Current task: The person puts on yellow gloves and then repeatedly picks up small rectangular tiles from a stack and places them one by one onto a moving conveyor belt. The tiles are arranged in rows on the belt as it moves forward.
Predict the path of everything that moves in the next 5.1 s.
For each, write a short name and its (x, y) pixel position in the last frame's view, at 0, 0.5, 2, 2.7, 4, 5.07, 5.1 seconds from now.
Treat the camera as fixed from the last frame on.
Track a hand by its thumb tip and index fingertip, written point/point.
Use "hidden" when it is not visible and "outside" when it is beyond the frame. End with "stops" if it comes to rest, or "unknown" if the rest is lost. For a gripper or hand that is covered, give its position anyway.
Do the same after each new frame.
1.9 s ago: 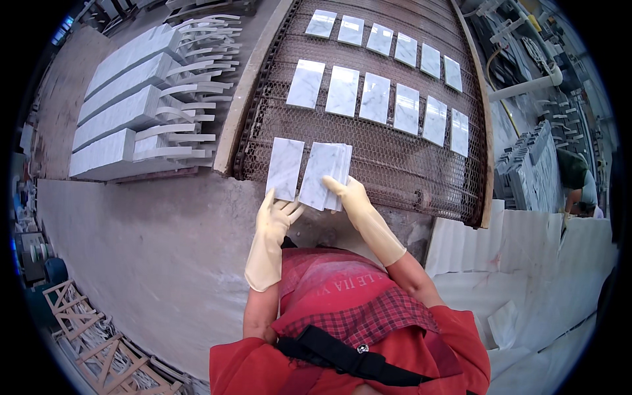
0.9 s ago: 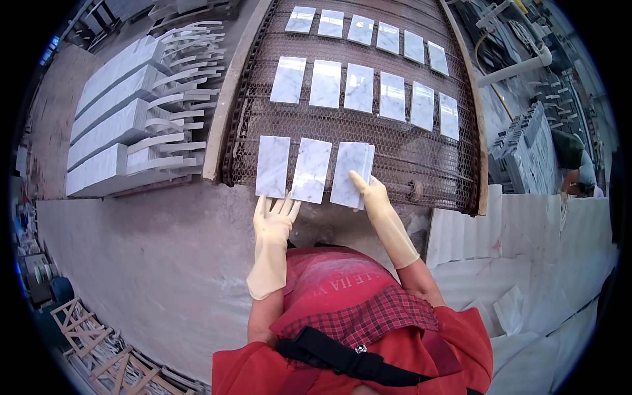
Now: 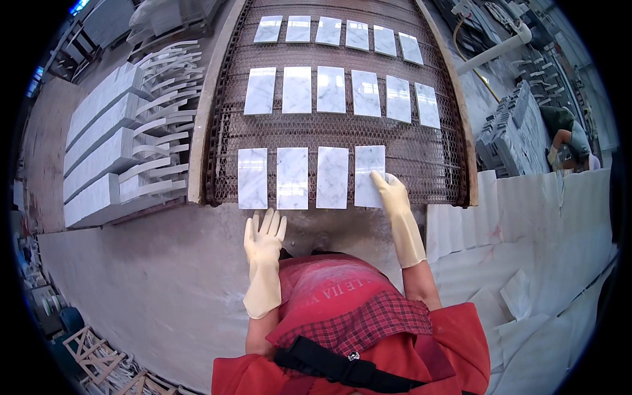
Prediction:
white marble tile: (369, 176) (373, 114) stops
white marble tile: hidden hidden hidden hidden (135, 200) (254, 203) (251, 202)
left hand: (248, 221)/(257, 210) (265, 229)/(275, 219) (155, 217)/(158, 215) (114, 176)/(114, 171) (130, 201)/(142, 191) (246, 203)/(270, 186) (245, 202)/(270, 187)
right hand: (373, 172)/(374, 177) (394, 177)/(398, 170) (321, 136)/(328, 117) (153, 157)/(150, 147) (149, 192)/(152, 183) (272, 184)/(271, 184) (272, 183)/(271, 184)

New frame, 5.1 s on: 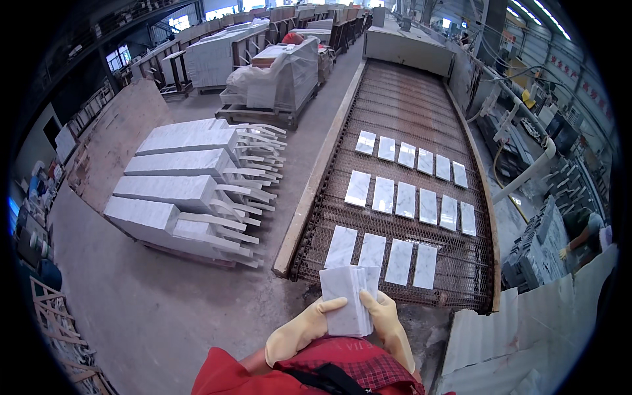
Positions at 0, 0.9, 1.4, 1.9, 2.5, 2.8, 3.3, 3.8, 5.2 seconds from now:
white marble tile: hidden (335, 286) (435, 271) (448, 260) (449, 248) stops
white marble tile: hidden hidden (452, 261) (462, 247) (459, 235) (461, 234) (473, 244) (470, 253) (471, 250)
white marble tile: (341, 300) (296, 303) (330, 311) (322, 328) (321, 334) (325, 331) (334, 327) (332, 327) (352, 300)
white marble tile: hidden (310, 298) (340, 304) (333, 318) (331, 327) (337, 324) (346, 320) (342, 322) (360, 293)
white marble tile: hidden (320, 299) (352, 302) (344, 315) (341, 323) (347, 320) (356, 317) (351, 319) (372, 295)
left hand: (343, 300)/(355, 293) (297, 297)/(315, 297) (330, 307)/(342, 302) (312, 323)/(329, 315) (328, 332)/(333, 325) (328, 329)/(335, 321) (328, 322)/(342, 316) (343, 330)/(343, 321) (356, 302)/(355, 297)
right hand: (362, 292)/(355, 291) (331, 293)/(328, 295) (443, 264)/(437, 267) (456, 250)/(453, 252) (452, 239)/(451, 244) (455, 235)/(453, 240) (474, 235)/(474, 243) (474, 247)/(472, 249) (370, 306)/(360, 310)

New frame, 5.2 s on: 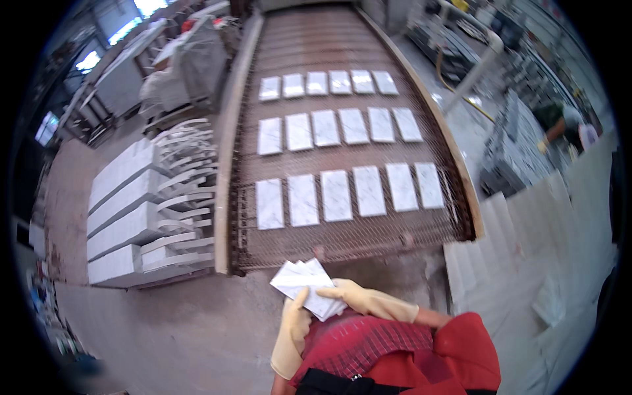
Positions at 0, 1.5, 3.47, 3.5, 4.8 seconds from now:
white marble tile: (320, 275) (311, 268) (312, 284) (311, 285) (318, 277)
left hand: (304, 289)/(307, 279) (296, 284)/(304, 280) (294, 299)/(300, 299) (294, 300)/(301, 299) (295, 296)/(302, 287)
right hand: (318, 290)/(313, 293) (311, 278)/(302, 280) (304, 294)/(294, 298) (303, 294)/(293, 299) (311, 281)/(303, 280)

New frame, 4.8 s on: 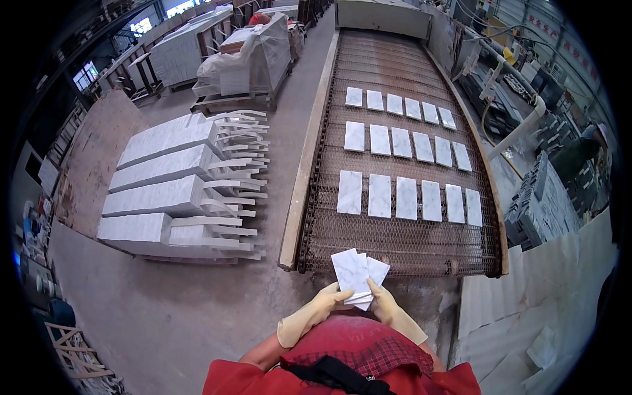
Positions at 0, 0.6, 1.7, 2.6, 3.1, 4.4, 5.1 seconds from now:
white marble tile: (351, 274) (356, 270) (352, 258) (348, 255) (348, 241) stops
white marble tile: (362, 272) (367, 268) (382, 262) (379, 260) (374, 257) (380, 255) (376, 250)
white marble tile: (376, 276) (381, 271) (402, 263) (396, 263) (393, 259) (410, 262) (412, 260)
left hand: (351, 290)/(355, 284) (358, 290)/(359, 281) (348, 274)/(352, 265) (327, 268)/(326, 262) (341, 277)/(349, 284) (376, 271)/(376, 270) (365, 265)/(361, 262)
right hand: (369, 278)/(358, 277) (376, 274)/(365, 273) (391, 267)/(386, 266) (385, 268)/(381, 272) (382, 263)/(379, 266) (410, 262)/(409, 269) (417, 255)/(416, 262)

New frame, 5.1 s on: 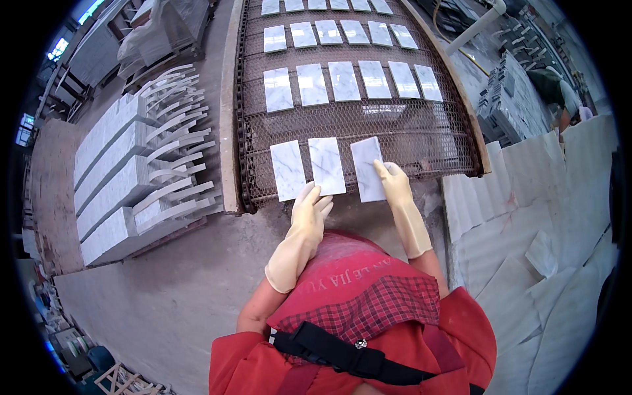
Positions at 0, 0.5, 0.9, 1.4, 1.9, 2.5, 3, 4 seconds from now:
white marble tile: (327, 166) (325, 161) (325, 161) (325, 161) (325, 156) (323, 137) stops
white marble tile: (369, 169) (363, 156) (361, 153) (360, 139) stops
left hand: (315, 187)/(314, 184) (319, 187)/(314, 179) (286, 192)/(287, 181) (265, 211)/(269, 200) (253, 222)/(257, 210) (235, 239)/(251, 251) (202, 265)/(220, 272) (132, 215)/(122, 209)
right hand: (375, 162)/(377, 170) (370, 147)/(369, 156) (367, 145)/(368, 153) (370, 148)/(380, 141) (331, 183)/(330, 153) (337, 172)/(334, 150) (241, 186)/(234, 171) (191, 214)/(190, 210)

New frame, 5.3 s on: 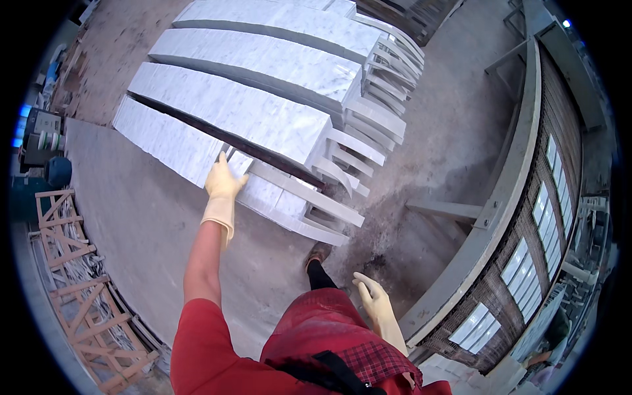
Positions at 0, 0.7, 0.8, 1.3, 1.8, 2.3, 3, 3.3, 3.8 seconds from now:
bunch of white marble tiles: (226, 161) (259, 226) (288, 271) (332, 350) (368, 372) (425, 384) (413, 393) (412, 393) (415, 387)
small bunch of white marble tiles: hidden hidden hidden hidden (391, 371) (448, 374) (506, 322) stops
left hand: (242, 179)/(219, 152) (262, 230)/(250, 212) (288, 275)/(285, 257) (327, 359)/(339, 343) (368, 375)/(381, 368) (427, 383)/(434, 376) outside/(417, 384) outside/(418, 384) (413, 390)/(420, 377)
right hand: (361, 284)/(358, 275) (356, 293)/(352, 283) (343, 300)/(339, 290) (347, 350)/(338, 339) (387, 377)/(384, 364) (454, 378)/(447, 371) (512, 323)/(508, 317) stops

